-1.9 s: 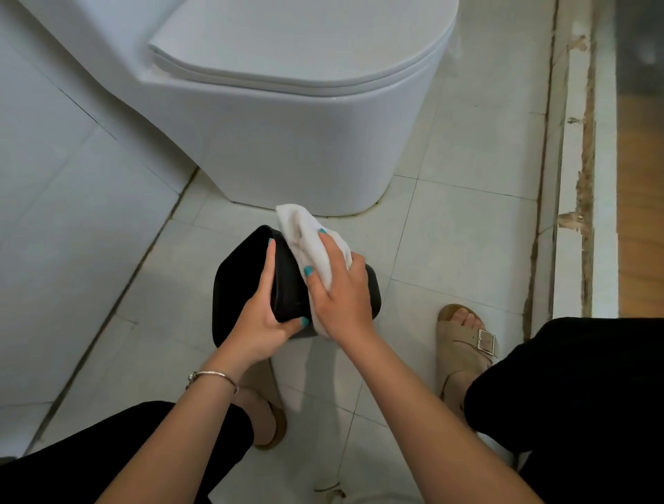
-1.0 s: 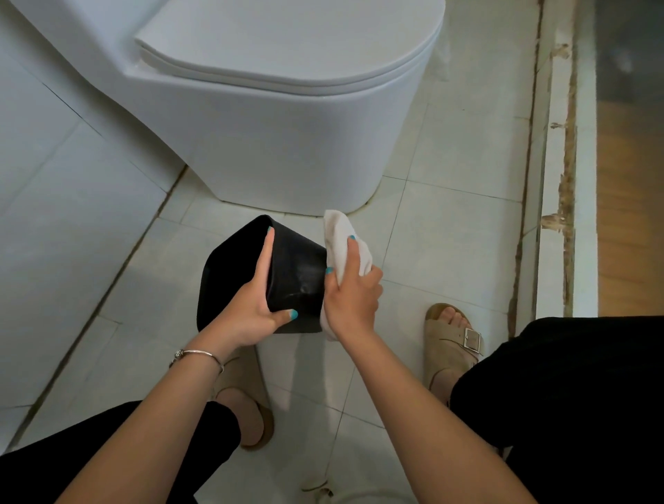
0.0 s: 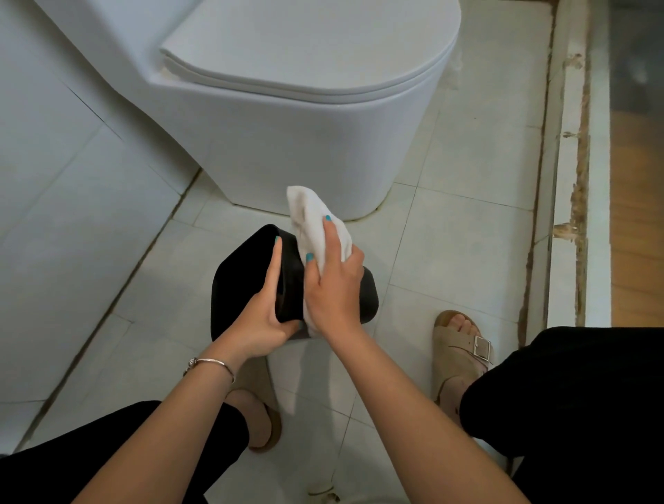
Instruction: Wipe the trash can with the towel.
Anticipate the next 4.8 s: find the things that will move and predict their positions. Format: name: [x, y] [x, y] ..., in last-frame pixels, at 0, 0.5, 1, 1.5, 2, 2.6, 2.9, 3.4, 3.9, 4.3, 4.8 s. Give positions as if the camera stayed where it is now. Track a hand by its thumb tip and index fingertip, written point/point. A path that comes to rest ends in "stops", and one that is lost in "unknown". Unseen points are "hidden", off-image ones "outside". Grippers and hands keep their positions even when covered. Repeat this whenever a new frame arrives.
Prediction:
white towel: [316, 237] [306, 235] [303, 237] [353, 257] [341, 262] [359, 258] [317, 253] [304, 248] [308, 249] [315, 256] [330, 263]
left hand: [306, 318]/[275, 235] [310, 318]/[271, 239] [307, 322]/[269, 244] [304, 307]/[274, 241] [262, 239]/[255, 219] [283, 234]/[277, 212] [292, 259]/[261, 223] [300, 269]/[256, 222] [310, 271]/[261, 219] [271, 254]/[249, 226] [285, 318]/[276, 275]
right hand: [314, 254]/[331, 216] [305, 251]/[319, 210] [303, 256]/[315, 215] [350, 263]/[363, 232] [336, 270]/[356, 238] [353, 262]/[373, 237] [313, 272]/[329, 233] [298, 269]/[313, 226] [305, 271]/[317, 229] [311, 270]/[324, 232] [328, 272]/[342, 236]

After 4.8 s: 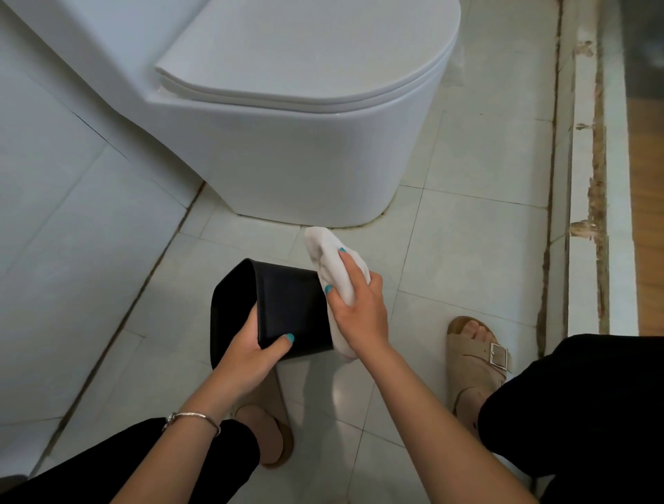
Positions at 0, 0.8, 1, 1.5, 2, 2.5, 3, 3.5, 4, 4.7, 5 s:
black plastic trash can: [284, 310] [302, 295] [304, 295] [299, 299] [303, 294] [301, 295] [297, 295] [289, 297] stops
white towel: [335, 275] [359, 279] [361, 279] [358, 281] [363, 281] [355, 283] [343, 270] [343, 269] [324, 266] [298, 259] [345, 263]
left hand: [291, 335]/[280, 291] [288, 361]/[291, 247] [291, 359]/[294, 247] [276, 366]/[289, 234] [300, 348]/[294, 242] [294, 344]/[283, 248] [294, 337]/[270, 250] [290, 334]/[257, 251] [302, 330]/[270, 251] [304, 333]/[269, 257] [304, 327]/[268, 252]
right hand: [333, 285]/[345, 247] [357, 285]/[370, 248] [359, 284]/[371, 249] [357, 285]/[371, 251] [361, 286]/[376, 252] [353, 285]/[369, 249] [339, 276]/[357, 238] [334, 276]/[353, 241] [319, 283]/[334, 240] [292, 276]/[305, 232] [337, 271]/[354, 237]

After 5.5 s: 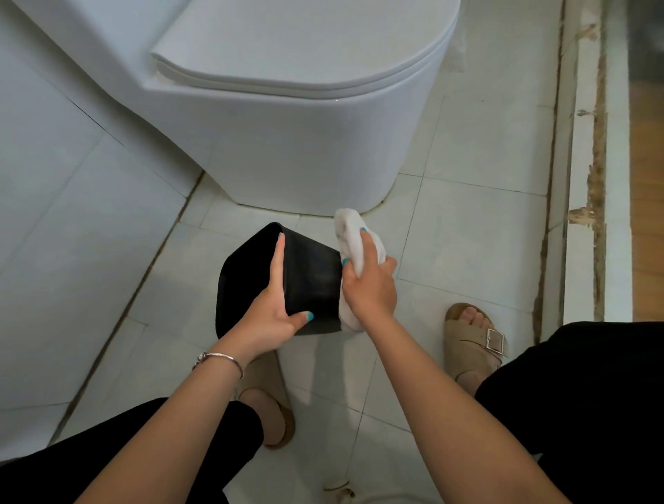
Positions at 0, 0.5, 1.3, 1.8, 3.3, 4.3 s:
white towel: [356, 255] [354, 257] [311, 231] [327, 229] [337, 232] [359, 251]
left hand: [312, 311]/[279, 232] [305, 312]/[271, 235] [300, 309]/[262, 238] [308, 309]/[271, 233] [311, 308]/[279, 229] [312, 305]/[281, 228]
right hand: [350, 259]/[366, 228] [348, 261]/[362, 229] [305, 236]/[312, 200] [320, 233]/[329, 200] [331, 226]/[342, 199] [350, 247]/[369, 223]

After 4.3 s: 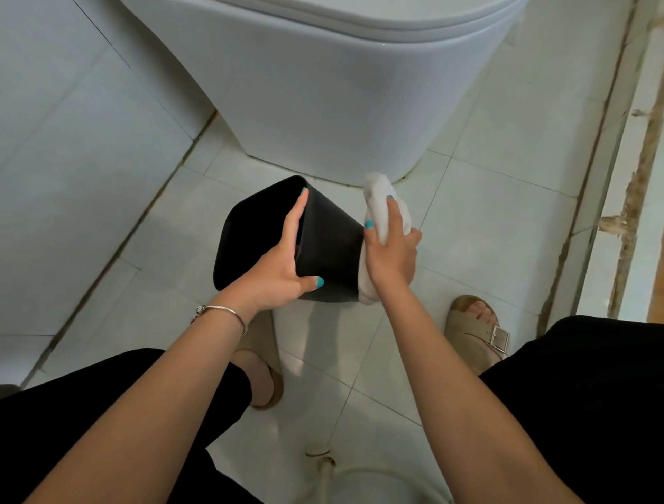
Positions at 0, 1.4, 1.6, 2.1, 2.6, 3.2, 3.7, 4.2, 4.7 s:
black plastic trash can: [301, 242] [291, 245] [292, 242] [291, 245] [309, 250] [309, 264] [316, 265] [303, 272] [295, 276]
white towel: [380, 225] [368, 223] [321, 194] [363, 217] [375, 237] [367, 267] [375, 275] [372, 274] [369, 282]
left hand: [325, 276]/[305, 186] [313, 275]/[282, 186] [317, 276]/[286, 191] [307, 276]/[271, 189] [302, 281]/[317, 196] [329, 246]/[318, 215] [356, 223]/[326, 244] [328, 243]/[304, 250] [310, 238]/[286, 246]
right hand: [371, 220]/[395, 197] [357, 224]/[378, 194] [311, 206]/[326, 164] [357, 213]/[372, 188] [376, 231]/[397, 204] [365, 259]/[390, 231] [371, 268]/[396, 240] [370, 266]/[394, 237] [368, 272]/[393, 246]

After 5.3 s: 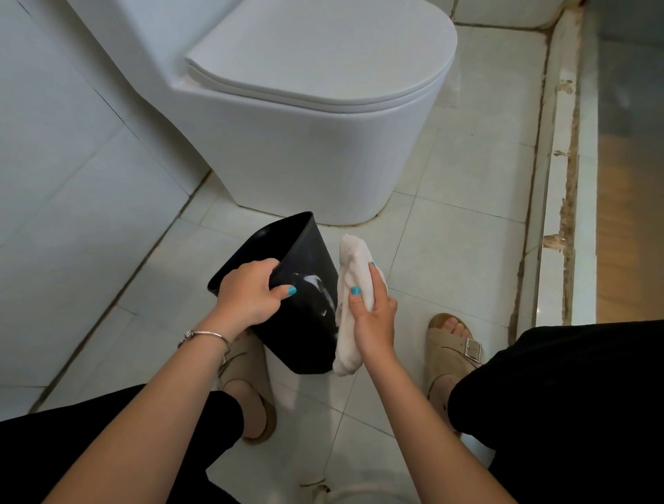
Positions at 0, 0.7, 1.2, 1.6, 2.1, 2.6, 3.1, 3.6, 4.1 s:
black plastic trash can: [286, 295] [308, 283] [308, 278] [308, 279] stops
white towel: [355, 294] [363, 290] [370, 295] [347, 276] [325, 267] [339, 269] [354, 279] stops
left hand: [293, 280]/[276, 279] [305, 300]/[298, 279] [315, 302]/[304, 282] [314, 305]/[304, 285] [309, 311]/[300, 291] [316, 305]/[305, 280] [316, 307]/[306, 282] [312, 314]/[302, 285] [310, 313]/[302, 291]
right hand: [356, 288]/[374, 264] [369, 282]/[385, 260] [367, 284]/[385, 263] [339, 273]/[349, 243] [322, 261]/[329, 230] [335, 263]/[347, 230] [350, 272]/[366, 245] [352, 276]/[365, 247] [350, 279]/[364, 248]

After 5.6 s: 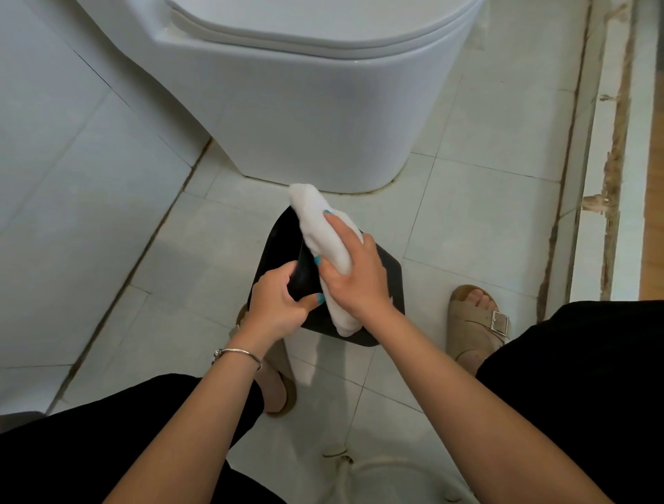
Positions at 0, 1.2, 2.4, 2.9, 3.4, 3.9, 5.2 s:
black plastic trash can: [316, 276] [318, 268] [316, 259] stops
white towel: [326, 247] [330, 227] [330, 214] [348, 212] [356, 218] [324, 198] [360, 223]
left hand: [323, 296]/[313, 280] [331, 298]/[323, 277] [328, 294]/[320, 263] [333, 291]/[322, 263] [329, 295]/[317, 265] stops
right hand: [324, 256]/[329, 211] [324, 230]/[336, 187] [320, 218]/[338, 180] [330, 225]/[359, 189] [349, 227]/[365, 192] [320, 222]/[333, 181] [358, 239]/[370, 204]

